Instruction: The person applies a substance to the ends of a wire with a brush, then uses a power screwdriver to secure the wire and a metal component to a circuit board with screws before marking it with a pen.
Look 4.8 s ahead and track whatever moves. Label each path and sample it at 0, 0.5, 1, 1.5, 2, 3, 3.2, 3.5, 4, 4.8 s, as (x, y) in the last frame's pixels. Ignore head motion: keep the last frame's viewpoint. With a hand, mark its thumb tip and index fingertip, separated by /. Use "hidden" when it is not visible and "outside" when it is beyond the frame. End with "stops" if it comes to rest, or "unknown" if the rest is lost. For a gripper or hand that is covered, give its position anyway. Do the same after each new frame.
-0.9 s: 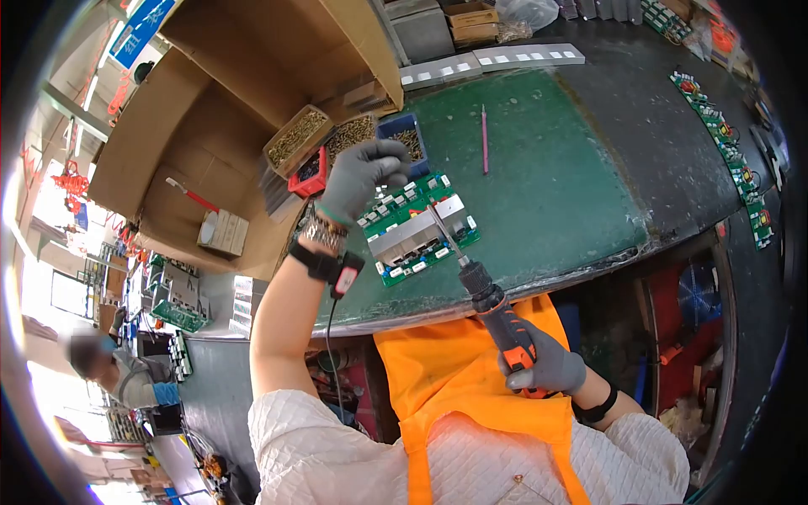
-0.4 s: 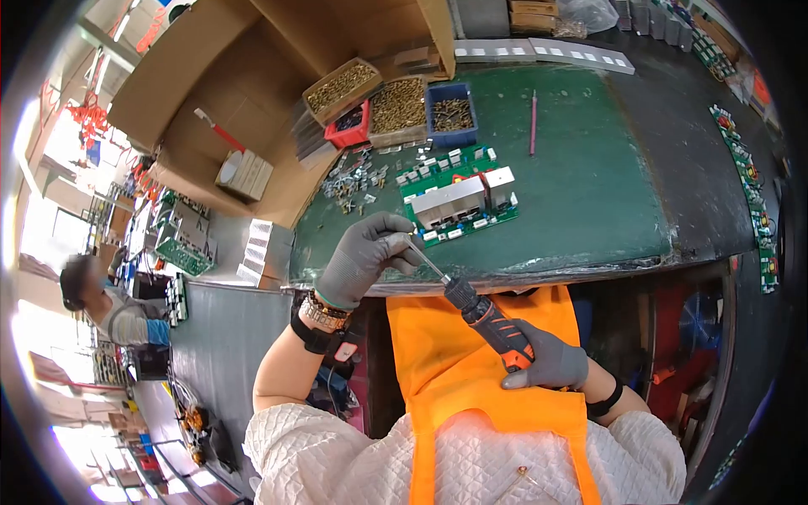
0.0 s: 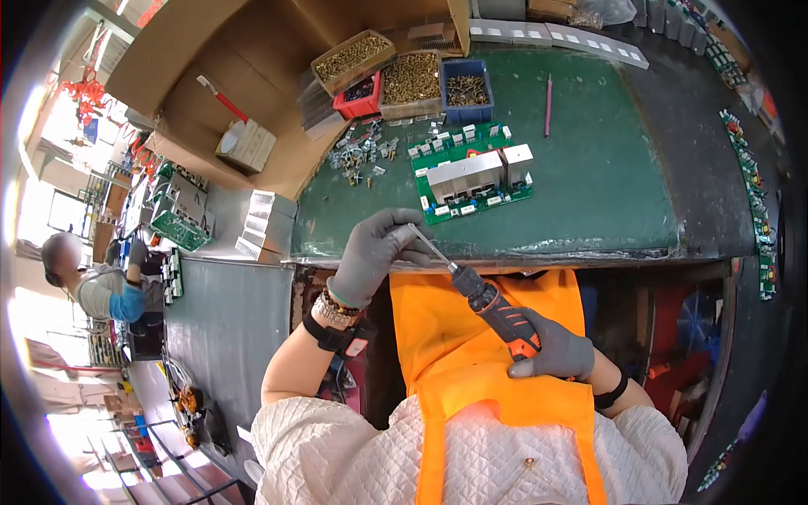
black and orange power screwdriver: (492, 311) (490, 310) (491, 313) (508, 300) (515, 297) (558, 285) (558, 283) (556, 286) (554, 282) (591, 280)
green circuit board with aluminum heat sinks: (472, 174) (472, 174) (472, 174) (472, 174) (472, 174) (472, 174) (472, 174) (472, 174) (472, 174) (450, 246)
small brass screw: hidden hidden hidden (436, 194) (440, 182) (519, 186) (520, 185) (523, 184) (524, 180) hidden
left hand: (417, 228)/(422, 222) (400, 225)/(414, 225) (412, 229)/(416, 234) (383, 155)/(382, 150) (425, 158)/(441, 153) (513, 190)/(513, 136) (511, 183)/(511, 136) (510, 182)/(509, 139) (509, 184)/(507, 139) (405, 250)/(397, 225)
right hand: (508, 376)/(506, 323) (506, 377)/(503, 323) (508, 379)/(507, 329) (514, 371)/(515, 317) (521, 368)/(518, 311) (556, 335)/(558, 304) (556, 334)/(556, 302) (563, 337)/(544, 312) (566, 329)/(541, 311) (613, 340)/(573, 300)

